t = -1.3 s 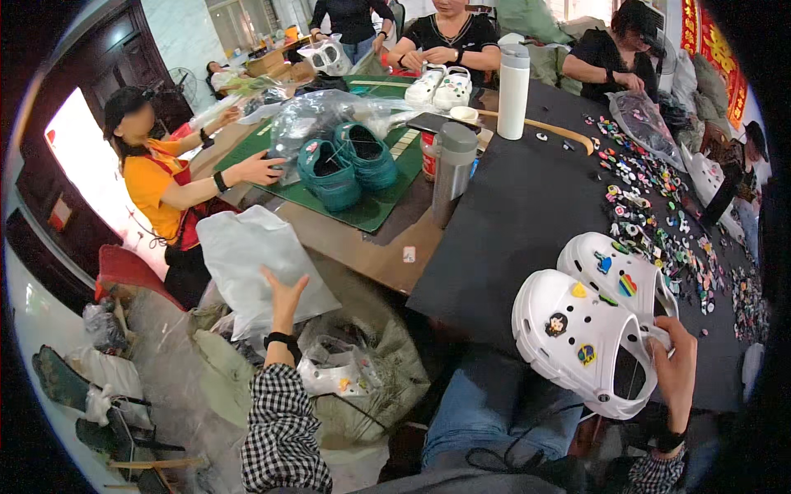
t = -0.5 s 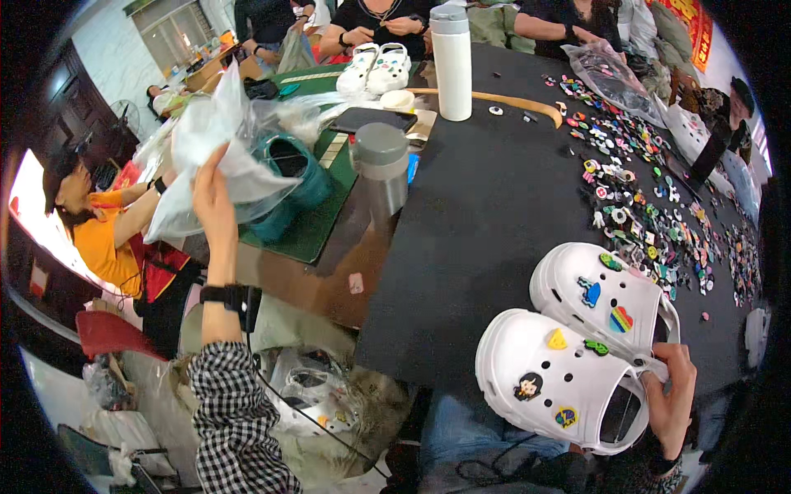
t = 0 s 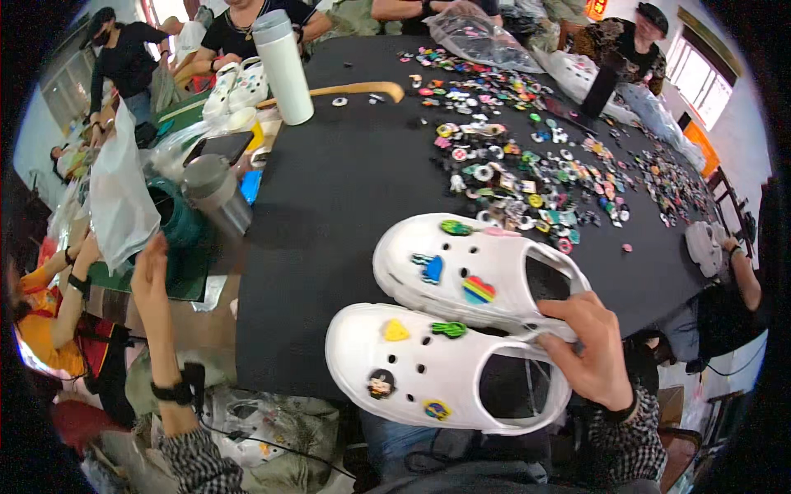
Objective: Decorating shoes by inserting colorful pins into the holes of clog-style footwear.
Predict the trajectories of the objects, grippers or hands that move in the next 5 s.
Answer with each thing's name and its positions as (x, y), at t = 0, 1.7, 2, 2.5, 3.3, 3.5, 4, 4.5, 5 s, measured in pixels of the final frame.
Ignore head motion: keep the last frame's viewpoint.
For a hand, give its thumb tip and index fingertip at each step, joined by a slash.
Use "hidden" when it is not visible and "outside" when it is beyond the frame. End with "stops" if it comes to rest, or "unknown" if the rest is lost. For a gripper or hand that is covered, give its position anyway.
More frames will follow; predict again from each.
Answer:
translucent white plastic bag: (121, 193) (137, 359) stops
white clog with cartoon face, yellow and green charms: (445, 368) (393, 369) (392, 378) (411, 370) (401, 360) (398, 355) (389, 335) (392, 349) (373, 357)
white clog with rainbow heart, blue and cactus charms: (476, 274) (502, 311) (502, 311) (502, 311) (483, 315) stops
left hand: (159, 254)/(156, 232) (383, 430)/(392, 402) (419, 479)/(414, 447) (378, 411)/(407, 363) (385, 403)/(403, 359) (380, 393)/(398, 358) (363, 381)/(379, 340) (501, 413)/(426, 346) (478, 389)/(397, 350)
right hand: (550, 343)/(549, 307) (439, 414)/(439, 375) (424, 401)/(421, 361) (460, 435)/(471, 402) (498, 438)/(496, 423) (555, 415)/(560, 390) (563, 245)/(567, 233) (621, 296)/(619, 271) (727, 369)/(727, 351)

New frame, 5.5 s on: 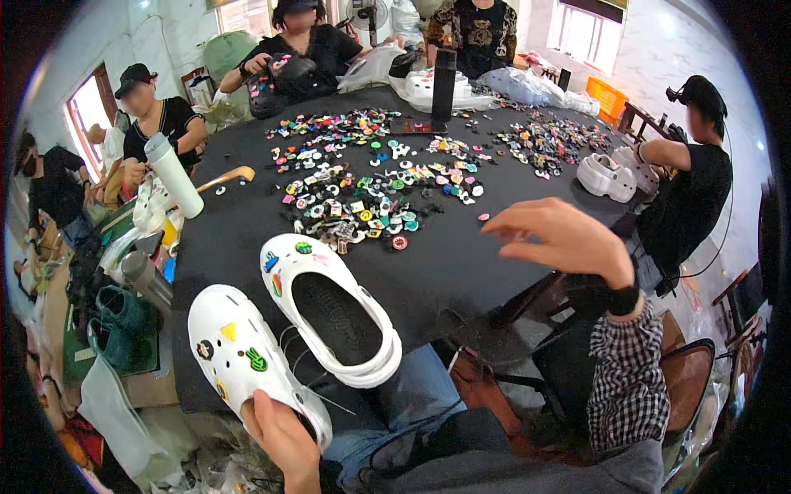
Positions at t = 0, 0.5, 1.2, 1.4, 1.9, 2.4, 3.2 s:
white clog with cartoon face, yellow and green charms: (250, 364) (235, 367) hidden hidden hidden (234, 377) (237, 374)
left hand: (254, 393)/(251, 373) (267, 417)/(250, 404) unknown
right hand: (509, 249)/(498, 231) (405, 231)/(401, 223) (381, 198)/(383, 197) (371, 194)/(368, 190) (363, 193)/(356, 187) (359, 224)/(350, 212) (349, 236)/(339, 225)

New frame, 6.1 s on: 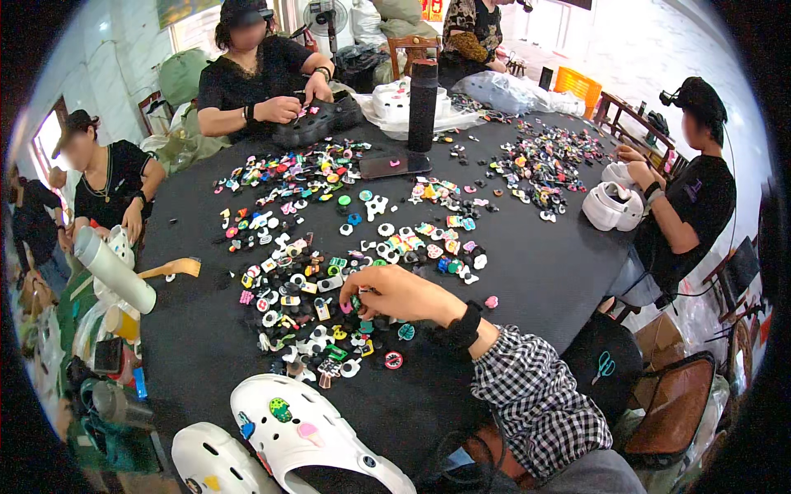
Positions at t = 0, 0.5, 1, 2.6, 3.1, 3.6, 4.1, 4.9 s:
white and rainbow shoe charm: hidden hidden hidden hidden hidden hidden (431, 230) (417, 239)
right hand: (365, 296)/(345, 299) (369, 295)/(349, 285) (389, 286)/(373, 281) (376, 293)/(370, 287) (374, 289)/(366, 286) (444, 216)/(435, 210) (432, 234)/(427, 226) (423, 245)/(421, 230)

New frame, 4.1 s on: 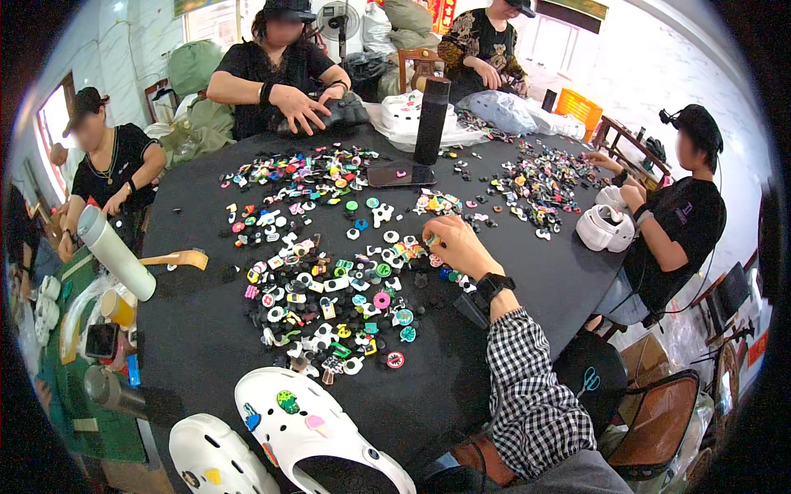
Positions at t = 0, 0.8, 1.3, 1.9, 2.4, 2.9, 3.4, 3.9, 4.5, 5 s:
white clog with cartoon face, yellow and green charms: hidden (231, 460) (226, 461) (245, 476) stops
white clog with rainbow heart, blue and cactus charms: (319, 437) (319, 437) (319, 437) (327, 448) (318, 439) (334, 460) (342, 463) (347, 446) (348, 459) (356, 457)
white and rainbow shoe charm: (433, 241) (419, 248) (400, 255) (335, 323) (300, 390) (362, 464) (377, 430) (391, 388) (414, 493) outside
right hand: (434, 244)/(429, 237) (424, 254)/(424, 240) (404, 262)/(398, 247) (342, 340)/(329, 315) (310, 403)/(294, 379) (364, 478)/(353, 458) (380, 442)/(368, 420) (398, 391)/(388, 378) (421, 493)/(404, 488) outside

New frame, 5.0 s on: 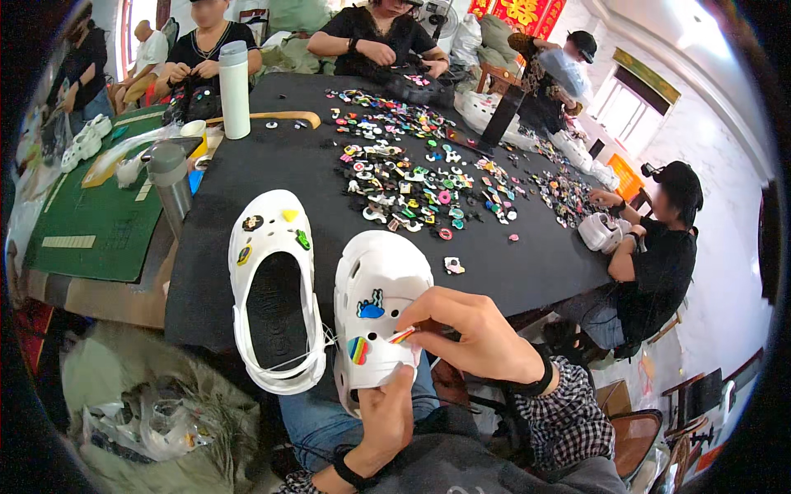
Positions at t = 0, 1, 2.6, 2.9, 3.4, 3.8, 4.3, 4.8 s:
white clog with rainbow heart, blue and cactus charms: (378, 316) (385, 319) (378, 320) (373, 317) (375, 313) (411, 290) (393, 287) (393, 287)
white and rainbow shoe charm: (402, 335) (399, 344) (388, 337) (381, 330) (383, 311) (423, 265) (393, 229) (393, 229)
white and rainbow shoe charm: (454, 266) (454, 266) (454, 266) (450, 264) (466, 277) (454, 319) (449, 306) (427, 271)
left hand: (403, 368)/(388, 338) (413, 369)/(392, 340) (382, 369)/(388, 351) (376, 362)/(372, 334) (386, 346)/(381, 321) (429, 328)/(421, 287) (231, 314)/(240, 267) (286, 359)/(249, 296)
right hand: (414, 340)/(407, 325) (406, 339)/(408, 320) (453, 268)/(449, 217) (461, 266)/(454, 251) (464, 280)/(463, 267) (430, 342)/(441, 307) (422, 320)/(440, 294) (411, 288)/(417, 264)

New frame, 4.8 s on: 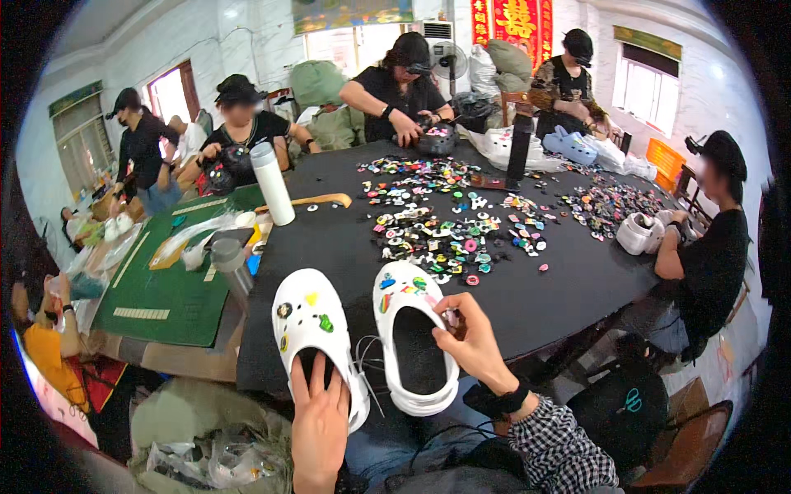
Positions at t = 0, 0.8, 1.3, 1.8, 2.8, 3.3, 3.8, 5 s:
white clog with cartoon face, yellow and green charms: (318, 343) (342, 350) (347, 356) (332, 359) (349, 351) stops
white and rainbow shoe charm: (449, 317) (445, 316) (450, 317) (453, 311) (353, 337) (356, 344) (359, 343) (383, 348)
left hand: (326, 396)/(300, 351) (335, 396)/(346, 358) (334, 364)/(349, 345) (330, 390)/(335, 370) (350, 375)/(358, 354) (358, 378)/(364, 355) (359, 377)/(361, 351) (351, 371)/(357, 347)
right hand: (436, 333)/(440, 312) (439, 327)/(433, 305) (445, 329)/(437, 310) (447, 324)/(445, 300) (363, 343)/(352, 334) (370, 352)/(351, 339) (359, 345)/(342, 337) (401, 354)/(372, 346)

